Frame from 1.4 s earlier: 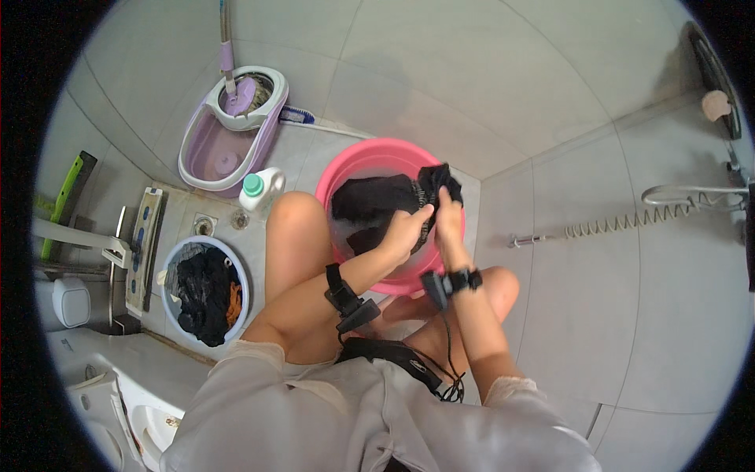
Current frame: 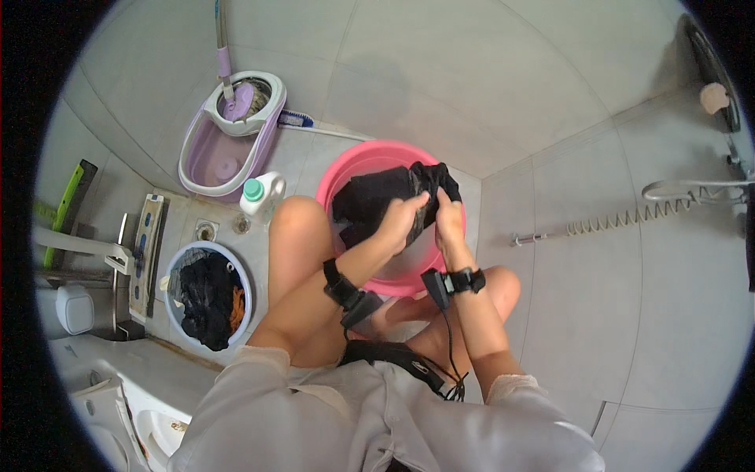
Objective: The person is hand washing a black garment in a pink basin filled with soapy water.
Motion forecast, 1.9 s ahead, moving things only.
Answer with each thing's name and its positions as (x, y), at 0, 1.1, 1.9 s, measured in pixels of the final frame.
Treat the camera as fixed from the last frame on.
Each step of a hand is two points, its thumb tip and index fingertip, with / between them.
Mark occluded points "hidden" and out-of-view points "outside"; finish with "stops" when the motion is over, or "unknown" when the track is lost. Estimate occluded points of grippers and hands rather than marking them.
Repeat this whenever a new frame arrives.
black garment: (392, 198) (424, 188) (404, 193)
left hand: (423, 196)/(429, 199) (406, 170)/(396, 156) (387, 153)/(398, 155)
right hand: (440, 186)/(425, 196) (472, 172)/(483, 147) (454, 159)/(447, 162)

